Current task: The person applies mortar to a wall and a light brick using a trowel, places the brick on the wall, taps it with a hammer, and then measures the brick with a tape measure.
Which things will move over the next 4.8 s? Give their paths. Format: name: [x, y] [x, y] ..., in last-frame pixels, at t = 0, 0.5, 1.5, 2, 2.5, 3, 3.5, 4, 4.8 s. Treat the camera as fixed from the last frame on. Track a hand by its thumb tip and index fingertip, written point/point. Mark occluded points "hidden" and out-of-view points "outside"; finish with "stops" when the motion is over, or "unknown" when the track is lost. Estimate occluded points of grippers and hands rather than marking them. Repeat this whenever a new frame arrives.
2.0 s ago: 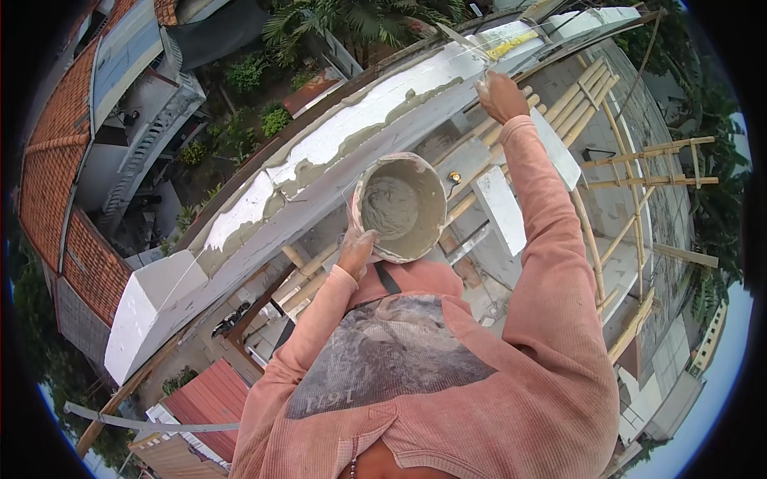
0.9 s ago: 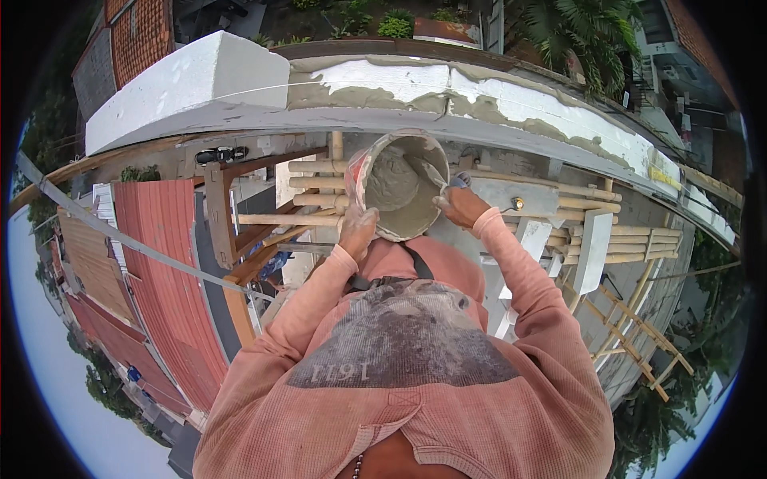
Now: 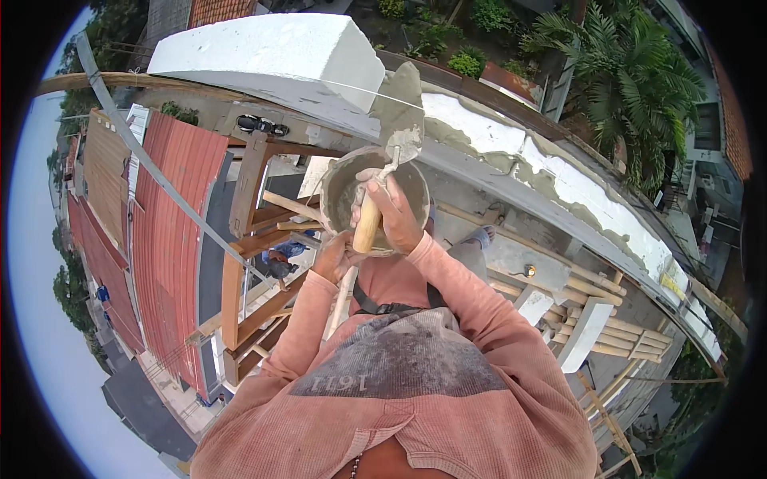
mortar bucket: [374, 200] [350, 234] [343, 226] [343, 212] [354, 192] [349, 202] [342, 215] [351, 214] [500, 243]
wooden-handled trowel: [397, 141] [321, 130] [334, 207] [368, 225] [384, 203] [367, 147] [308, 107] [336, 188] [482, 256]
left hand: [349, 230]/[356, 226] [332, 268]/[338, 267] [325, 247]/[331, 235] [323, 243]/[311, 216] [334, 227]/[337, 221] [328, 235]/[333, 235] [324, 255]/[330, 251] [329, 244]/[336, 236] [462, 232]/[463, 233]
right hand: [378, 186]/[367, 186] [282, 165]/[298, 153] [305, 237]/[314, 224] [369, 233]/[377, 246] [402, 223]/[397, 246] [330, 162]/[331, 173] [244, 138]/[271, 137] [312, 234]/[330, 225] [517, 317]/[487, 318]

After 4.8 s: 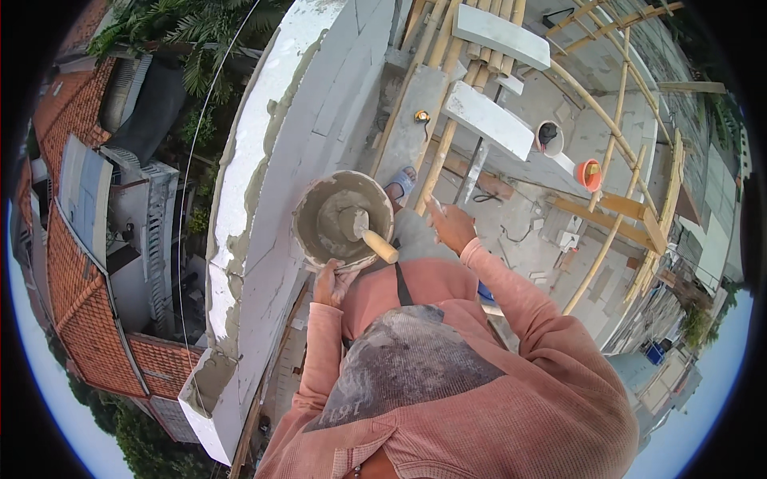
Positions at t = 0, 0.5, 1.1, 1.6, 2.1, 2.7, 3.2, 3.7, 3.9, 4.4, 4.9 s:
mortar bucket: [343, 222] [412, 101] [441, 48] [435, 55] [445, 50] stops
wooden-handled trowel: [364, 231] [416, 125] [451, 55] stops
white lightweight brick: [489, 120] [489, 120] [489, 120] [489, 120] [489, 120] [486, 113] [490, 107] [485, 99] [492, 109] stops
left hand: [338, 257]/[340, 254] [387, 136]/[389, 137] [432, 59]/[435, 61] [428, 59]/[430, 70] [445, 121]/[436, 128] [453, 107]/[449, 113] [462, 97]/[454, 101] [463, 87]/[459, 88] [467, 91]/[466, 89] [464, 96]/[472, 87] [474, 105]/[492, 103]
right hand: [423, 202]/[432, 228] [467, 247]/[465, 249] [433, 271]/[423, 277] [448, 243]/[433, 247] [464, 173]/[461, 180] [493, 137]/[486, 139] [496, 128]/[486, 138] [503, 116]/[493, 123] [502, 128]/[519, 132] [495, 143]/[514, 124] [504, 148]/[510, 129]

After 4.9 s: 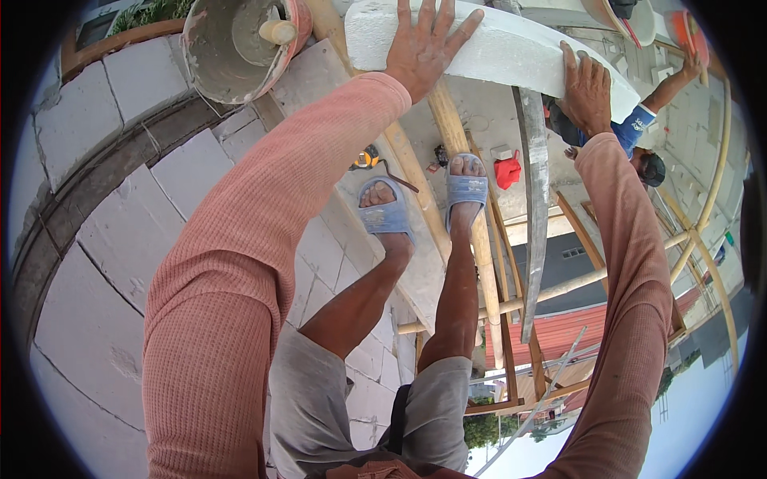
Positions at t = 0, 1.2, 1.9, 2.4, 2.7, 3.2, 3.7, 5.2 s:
white lightweight brick: [494, 50] hidden hidden hidden hidden hidden hidden outside
left hand: [442, 46]/[478, 11] outside unknown
right hand: [569, 81]/[561, 36] outside unknown

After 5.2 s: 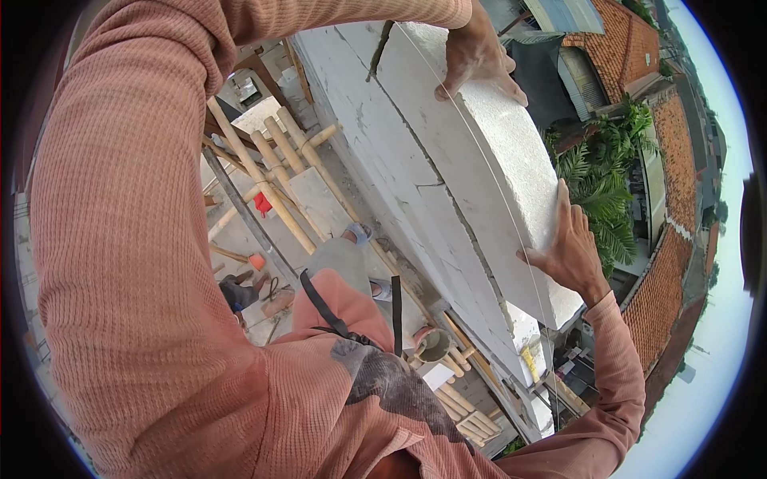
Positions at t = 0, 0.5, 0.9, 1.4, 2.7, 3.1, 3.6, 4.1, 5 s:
white lightweight brick: [491, 174] [485, 182] [493, 182] [514, 217] [518, 232] [516, 231] [513, 221] [516, 217] [480, 161]
yellow-handled claw hammer: [531, 363] [531, 363] [531, 363] [531, 363] [500, 350] [493, 346] [489, 337] [494, 385] [558, 151]
left hand: [435, 116]/[476, 82] [441, 121]/[487, 88] [449, 127]/[501, 98] [511, 124]/[542, 89] [473, 181]/[550, 187] [476, 186]/[551, 189] [474, 186]/[548, 186] [488, 179]/[498, 111] [416, 95]/[407, 98]
right hand: [529, 252]/[565, 179] [520, 255]/[562, 183] [546, 238]/[577, 191] [552, 379]/[538, 379] [518, 347]/[508, 343] [515, 339]/[496, 337] [511, 327]/[491, 330] [500, 375]/[486, 381] [506, 89]/[512, 112]

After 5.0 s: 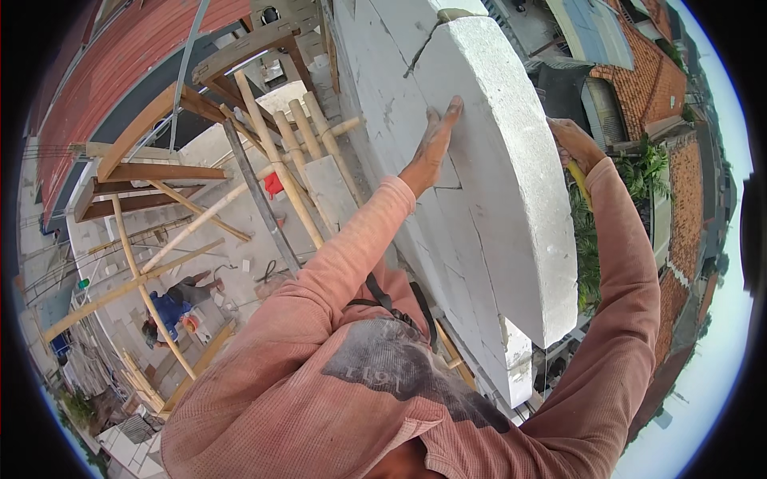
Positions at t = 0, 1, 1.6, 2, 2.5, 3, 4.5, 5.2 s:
white lightweight brick: [503, 174] [520, 239] [519, 236] [518, 234] [522, 243] [518, 203] [532, 300] [532, 300]
yellow-handled claw hammer: [578, 177] [460, 399] [480, 357] [483, 359] [549, 432] [624, 331] [369, 331] [390, 316]
left hand: [455, 99]/[442, 101] [558, 294]/[555, 260] [553, 288]/[556, 253] [554, 290]/[558, 253] [534, 190]/[559, 158] [532, 182]/[554, 153] [372, 235]/[376, 217] [363, 262]/[378, 232]
right hand: [539, 109]/[540, 132] [485, 406]/[478, 397] [505, 350]/[488, 348] [509, 358]/[492, 351] [548, 429]/[531, 415] [622, 329]/[599, 332] [367, 334]/[363, 333] [382, 316]/[384, 320]

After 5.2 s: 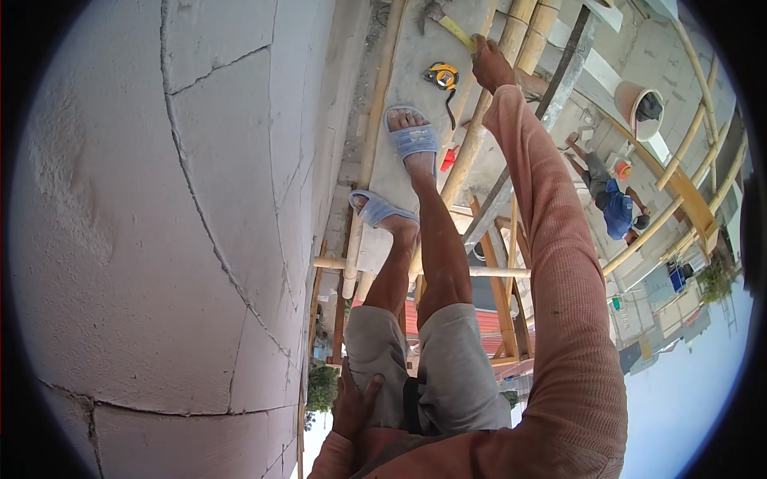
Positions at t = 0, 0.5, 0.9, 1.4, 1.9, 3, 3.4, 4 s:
wooden-handled trowel: outside outside outside outside [549, 4] [601, 106] [544, 269] outside
yellow-handled claw hammer: [458, 31] [472, 50] stops
left hand: [382, 377]/[343, 355] [386, 373]/[345, 350] [387, 359]/[352, 336] [446, 133]/[444, 128] outside outside [397, 204]/[390, 194] [355, 360]/[352, 348]
right hand: [471, 49]/[476, 35] outside outside [616, 21]/outside [593, 74]/[591, 46] [622, 150]/[610, 162] [521, 344]/[528, 315] outside

